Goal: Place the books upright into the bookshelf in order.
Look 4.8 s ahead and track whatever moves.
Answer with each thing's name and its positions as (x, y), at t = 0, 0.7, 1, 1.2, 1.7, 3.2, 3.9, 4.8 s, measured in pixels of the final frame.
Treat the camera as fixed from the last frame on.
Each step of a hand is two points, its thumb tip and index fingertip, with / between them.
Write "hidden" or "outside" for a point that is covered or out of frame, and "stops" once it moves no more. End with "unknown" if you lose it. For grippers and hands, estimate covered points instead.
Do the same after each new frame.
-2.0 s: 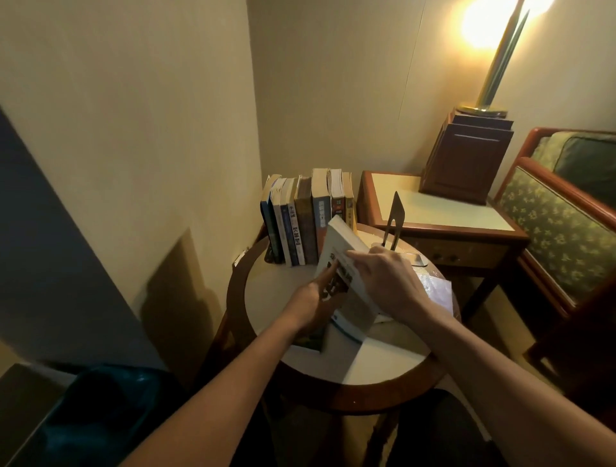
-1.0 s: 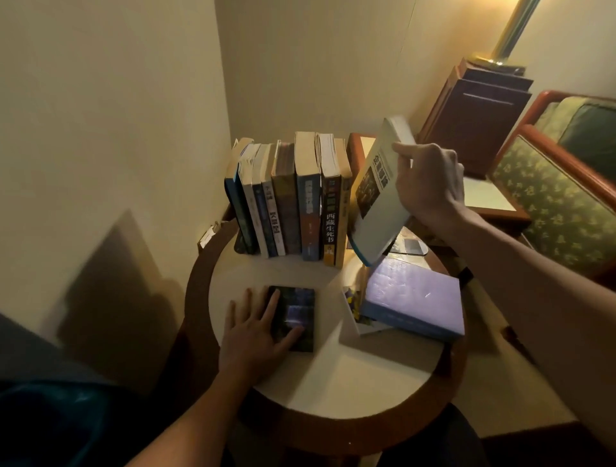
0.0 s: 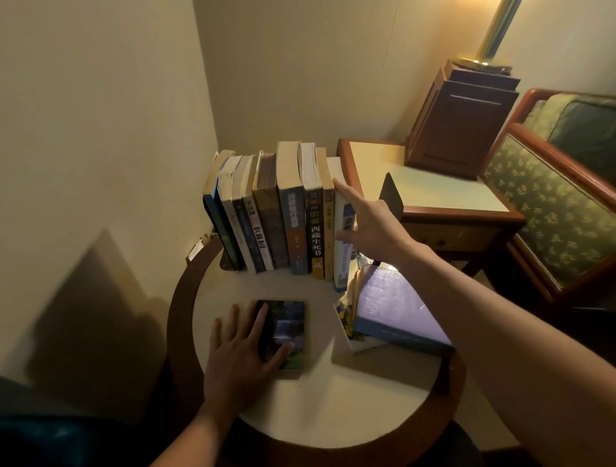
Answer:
thick purple book with blue spine: (399, 308) (399, 308) (399, 308) (399, 308) (404, 307) (358, 326) (326, 356) (328, 357)
left hand: (288, 345)/(264, 301) (289, 345)/(265, 301) (290, 344)/(265, 301) (290, 343)/(263, 300) (348, 320)/(336, 292) (319, 371)/(307, 339) (322, 303)/(305, 277) (325, 297)/(319, 283)
right hand: (339, 234)/(338, 175) (334, 223)/(334, 170) (333, 226)/(339, 171) (350, 241)/(368, 183) (436, 315)/(453, 286) (390, 316)/(382, 285) (313, 351)/(332, 272) (330, 284)/(322, 263)

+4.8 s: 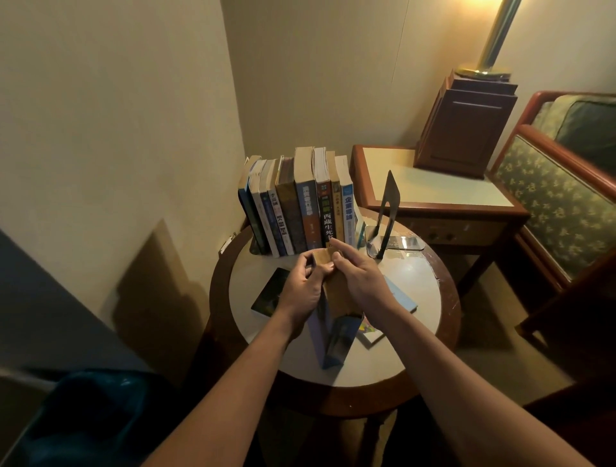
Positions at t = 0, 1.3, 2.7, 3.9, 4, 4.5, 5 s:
thick purple book with blue spine: (336, 310) (334, 311) (370, 207) (359, 212) stops
left hand: (332, 260)/(328, 253) (323, 296)/(329, 288) (301, 285)/(293, 265) stops
right hand: (336, 251)/(330, 236) (312, 287)/(304, 275) (376, 189)/(366, 174) (358, 195)/(350, 194) (357, 194)/(354, 188) (355, 179)/(360, 174) (354, 183)/(352, 179)

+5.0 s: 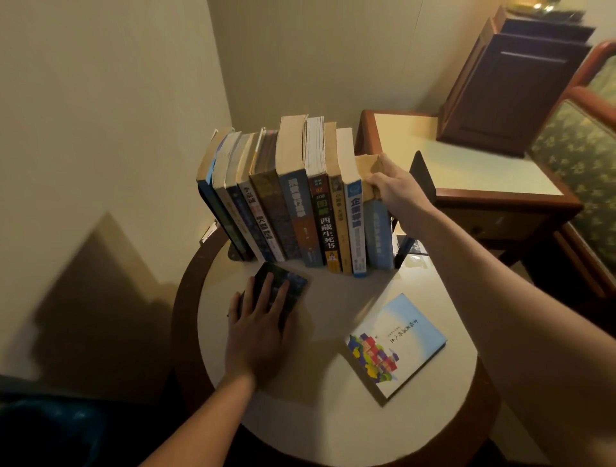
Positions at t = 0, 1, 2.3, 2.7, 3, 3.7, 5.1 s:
thin light-blue booklet with colorful picture: (397, 346) (387, 345) (422, 309) (415, 224) (392, 224) (393, 234) (393, 234)
small dark book with waterfall cover: (278, 293) (287, 320) (299, 306) (299, 306) (299, 306) (299, 308) (398, 282)
left hand: (293, 312)/(283, 282) (306, 363)/(277, 311) (314, 336)/(292, 292) (314, 329)/(291, 287) (311, 331)/(290, 287) (313, 331)/(288, 284) (312, 322)/(283, 276)
right hand: (369, 172)/(366, 164) (375, 352)/(395, 323) (440, 285)/(429, 271) (421, 206)/(419, 208) (389, 240)/(394, 190) (341, 310)/(349, 285) (421, 278)/(416, 251)

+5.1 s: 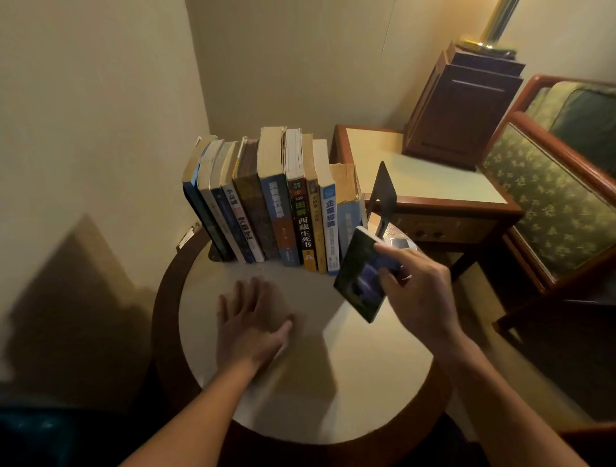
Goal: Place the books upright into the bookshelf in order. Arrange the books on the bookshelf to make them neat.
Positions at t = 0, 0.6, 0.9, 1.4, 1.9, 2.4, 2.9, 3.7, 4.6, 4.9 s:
small dark book with waterfall cover: (367, 274) (370, 226) (368, 228) (367, 232) (373, 243) hidden hidden hidden hidden hidden
bunch of assorted paperback books: (243, 199) (243, 199) (243, 199) (243, 199) (243, 199) (243, 199) (243, 199) (249, 193) (255, 193) (255, 193)
left hand: (290, 315)/(262, 274) (290, 313)/(262, 275) (290, 315)/(263, 275) (291, 315)/(263, 276) (287, 332)/(266, 299) (276, 338)/(233, 280) (223, 221)/(186, 211) (244, 187)/(205, 182) (228, 204)/(214, 195) (227, 205)/(214, 198)
right hand: (385, 269)/(381, 245) (370, 232)/(375, 197) (369, 247)/(367, 205) (359, 245)/(366, 214) (361, 267)/(372, 214) (359, 291)/(358, 226) (268, 205)/(262, 166) (204, 142)/(224, 155) (220, 152)/(223, 158) (222, 153)/(223, 150)

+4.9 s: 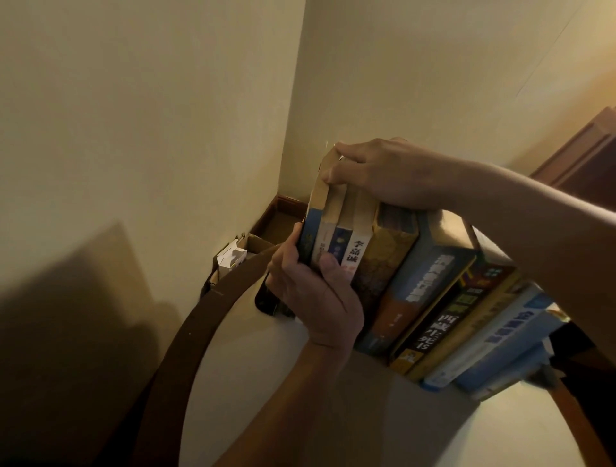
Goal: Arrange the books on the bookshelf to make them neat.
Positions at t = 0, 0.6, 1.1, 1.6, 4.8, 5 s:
bunch of assorted paperback books: (357, 242) (357, 243) (355, 244) (353, 243) (347, 255) (340, 254)
left hand: (315, 252)/(294, 232) (359, 253)/(284, 232) (401, 256)/(290, 240) (403, 247)/(289, 240) (516, 218)/(496, 190) (514, 219)/(497, 190)
right hand: (331, 171)/(326, 165) (322, 174)/(331, 143) (350, 184)/(350, 158) (347, 190)/(350, 157) unknown

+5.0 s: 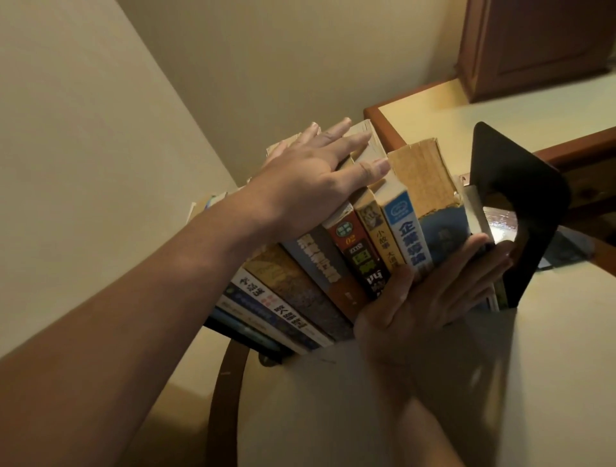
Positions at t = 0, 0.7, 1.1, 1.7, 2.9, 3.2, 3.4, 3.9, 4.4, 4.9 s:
thin light-blue booklet with colorful picture: (477, 226) (472, 228) (483, 237) (506, 263) (327, 317) (336, 285) (339, 281) (343, 270) (352, 295) (352, 295)
small dark book with waterfall cover: hidden hidden hidden hidden (498, 313) (498, 313) (498, 313) (498, 313) (499, 295) (516, 266)
bunch of assorted paperback books: (277, 286) (292, 283) (284, 291) (269, 300) (269, 299) (268, 301) (271, 302) (275, 299) (269, 300) (270, 299)
left hand: (383, 158)/(373, 128) (406, 160)/(381, 128) (317, 148)/(302, 134) (273, 202)/(269, 167) (271, 196)/(267, 166) (273, 194)/(271, 164) (277, 192)/(274, 162) (286, 190)/(290, 152) (279, 193)/(284, 156) (278, 192)/(282, 156)
right hand: (423, 259)/(477, 240) (473, 243)/(472, 217) (478, 258)/(477, 217) (534, 286)/(519, 235) (384, 399)/(388, 350) (355, 333)/(351, 286) (361, 323)/(348, 272) (348, 303)/(333, 258) (512, 307)/(506, 261) (523, 278)/(525, 250)

